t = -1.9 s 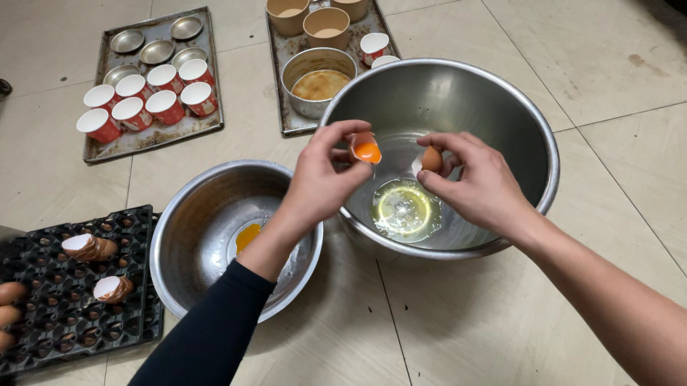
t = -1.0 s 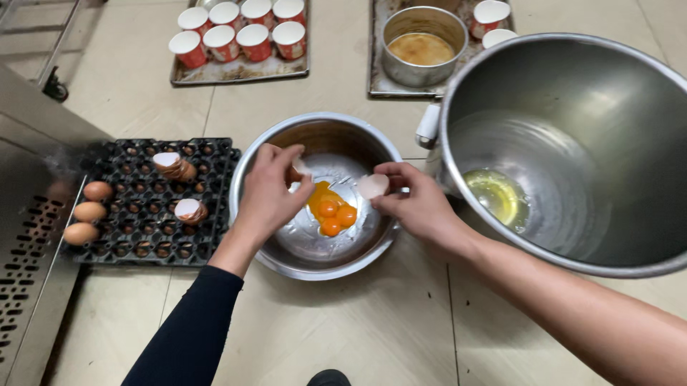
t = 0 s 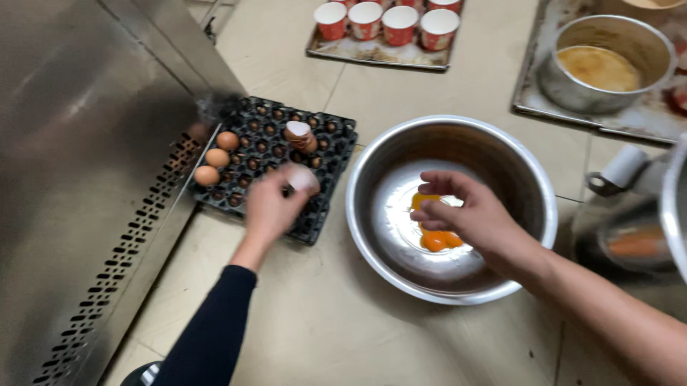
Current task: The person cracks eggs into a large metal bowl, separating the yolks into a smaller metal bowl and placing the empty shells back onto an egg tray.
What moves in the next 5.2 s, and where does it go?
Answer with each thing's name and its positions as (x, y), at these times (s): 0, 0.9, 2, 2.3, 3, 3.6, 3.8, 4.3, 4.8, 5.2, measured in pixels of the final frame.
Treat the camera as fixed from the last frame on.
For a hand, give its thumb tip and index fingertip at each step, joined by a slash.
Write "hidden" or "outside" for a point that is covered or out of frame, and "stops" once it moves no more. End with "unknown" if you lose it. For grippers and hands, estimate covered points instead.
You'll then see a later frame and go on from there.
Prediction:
brown eggshell half: (301, 179) (407, 296) stops
brown eggshell half: (301, 177) (369, 267) stops
brown egg: (206, 176) (205, 166) outside outside outside outside outside outside outside outside
left hand: (310, 184)/(300, 166) (210, 167)/(195, 153) outside outside outside outside outside outside outside outside
right hand: (427, 204)/(422, 180) (306, 157)/(304, 152) outside outside outside outside outside outside outside outside

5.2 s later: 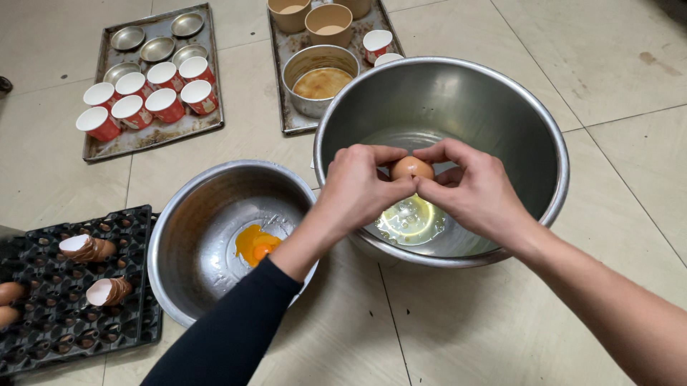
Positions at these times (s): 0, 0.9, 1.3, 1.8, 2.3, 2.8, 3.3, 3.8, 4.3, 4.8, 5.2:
brown egg: (412, 172) (399, 145) (402, 144) (369, 146) (396, 153) (383, 153) (386, 158) (383, 151) (374, 150) (375, 156) (355, 141)
left hand: (416, 184)/(408, 157) (387, 144)/(393, 135) (406, 155)/(399, 128) (378, 163)/(383, 119) (400, 171)/(399, 130) (390, 172)/(399, 128) (392, 178)/(399, 137) (385, 167)/(385, 127) (376, 167)/(380, 126) (377, 167)/(380, 132) (348, 151)/(349, 120)
right hand: (415, 183)/(416, 160) (447, 165)/(446, 129) (424, 175)/(426, 141) (435, 164)/(438, 129) (424, 168)/(422, 126) (414, 181)/(410, 145) (421, 172)/(417, 132) (431, 168)/(429, 123) (430, 180)/(422, 133) (429, 178)/(419, 134) (423, 174)/(416, 139)

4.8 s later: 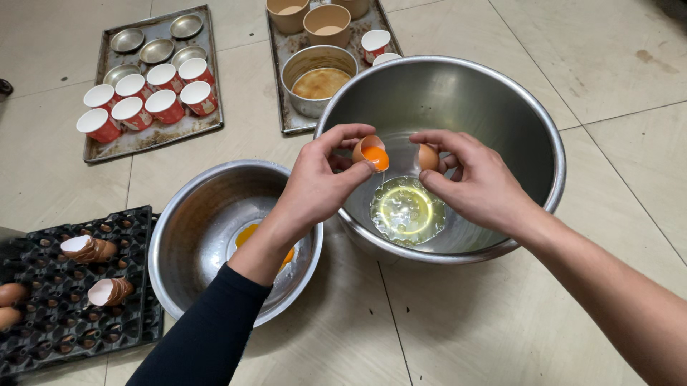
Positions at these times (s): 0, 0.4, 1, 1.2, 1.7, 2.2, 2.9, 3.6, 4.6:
brown egg: (370, 154) (349, 140) (200, 218) (128, 208) (140, 212) outside (103, 290) stops
brown egg: (6, 317) (6, 317) (6, 317) (6, 317) (6, 317) (6, 317) (9, 267) (121, 188) (387, 213)
left hand: (372, 166)/(374, 131) (343, 150)/(343, 119) (235, 225)/(227, 182) (207, 210)/(193, 184) (194, 226)/(180, 194) (98, 258)/(85, 246) (21, 264)/outside (108, 189)/(127, 161) (386, 253)/(405, 213)
right hand: (424, 176)/(413, 132) (418, 172)/(411, 137) (296, 172)/(294, 144) (263, 204)/(259, 176) (215, 226)/(205, 198) (175, 224)/(168, 208) (72, 225)/(80, 222) (208, 175)/(204, 168) (399, 262)/(386, 240)

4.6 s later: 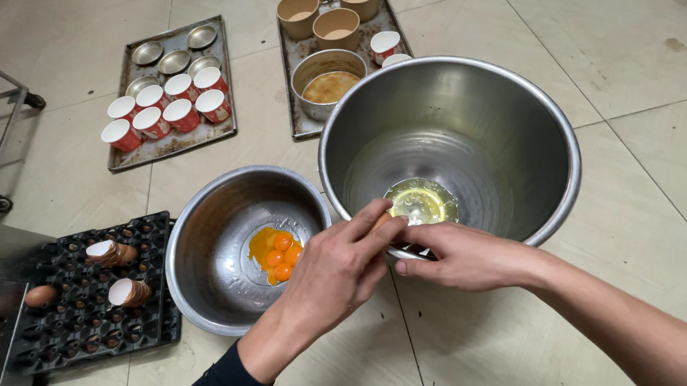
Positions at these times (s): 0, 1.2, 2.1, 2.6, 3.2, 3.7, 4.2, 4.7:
brown egg: (383, 221) (378, 218) (406, 177) (404, 186) (406, 179) (392, 162) stops
left hand: (383, 261)/(400, 220) (380, 247)/(396, 210) (406, 185)/(400, 153) (406, 189)/(402, 166) (412, 185)/(395, 162) (378, 149)/(393, 150) (375, 152)/(394, 150) (373, 153)/(392, 149)
right hand: (398, 269)/(386, 246) (398, 264)/(383, 233) (416, 190)/(408, 157) (410, 194)/(408, 170) (417, 188)/(416, 161) (440, 158)/(429, 136) (440, 164)/(422, 150) (423, 191)/(420, 142)

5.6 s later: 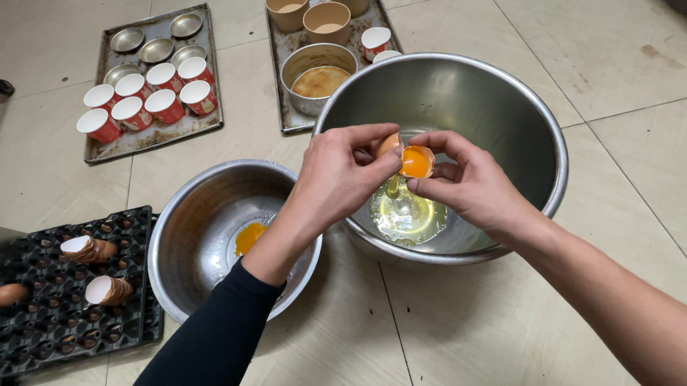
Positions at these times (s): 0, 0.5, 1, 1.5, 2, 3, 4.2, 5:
brown egg: (390, 148) (374, 139) (391, 166) (391, 160) (394, 152) (388, 161) (399, 165) (370, 151)
left hand: (397, 152)/(391, 129) (382, 152)/(385, 114) (394, 142)/(399, 140) (385, 137)/(399, 136) (402, 144)/(401, 130) (381, 147)/(390, 138) (391, 150)/(401, 142) (359, 130)/(370, 128)
right hand: (412, 183)/(410, 145) (418, 174)/(415, 137) (416, 174)/(410, 136) (428, 175)/(415, 127) (413, 180)/(412, 149) (425, 175)/(419, 131) (420, 178)/(412, 138) (416, 199)/(397, 142)

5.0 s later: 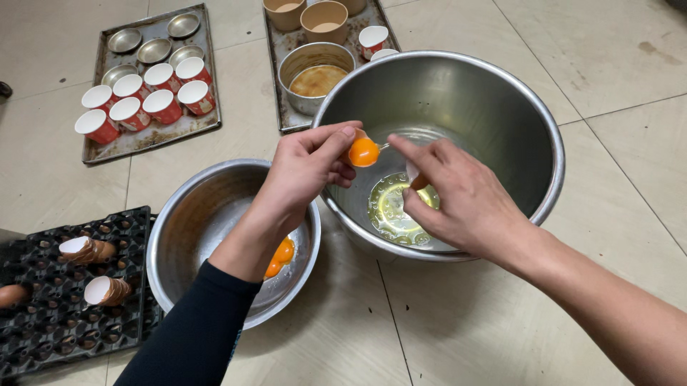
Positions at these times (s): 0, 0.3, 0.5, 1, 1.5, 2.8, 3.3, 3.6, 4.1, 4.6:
brown egg: (362, 150) (361, 153) (364, 156) (363, 158) (362, 157) (370, 162) (368, 156) stops
left hand: (349, 129)/(362, 126) (350, 129)/(365, 131) (352, 132)/(367, 133) (353, 133)/(369, 136) (355, 132)/(371, 137) (360, 136)/(375, 144) (356, 132)/(374, 139) stops
right hand: (408, 198)/(387, 141) (404, 207)/(375, 149) (410, 200)/(391, 145) (407, 203)/(379, 153) (408, 208)/(380, 152) (412, 198)/(395, 146) (414, 192)/(397, 158) (413, 191)/(399, 138) (414, 184)/(395, 159) (404, 191)/(386, 152)

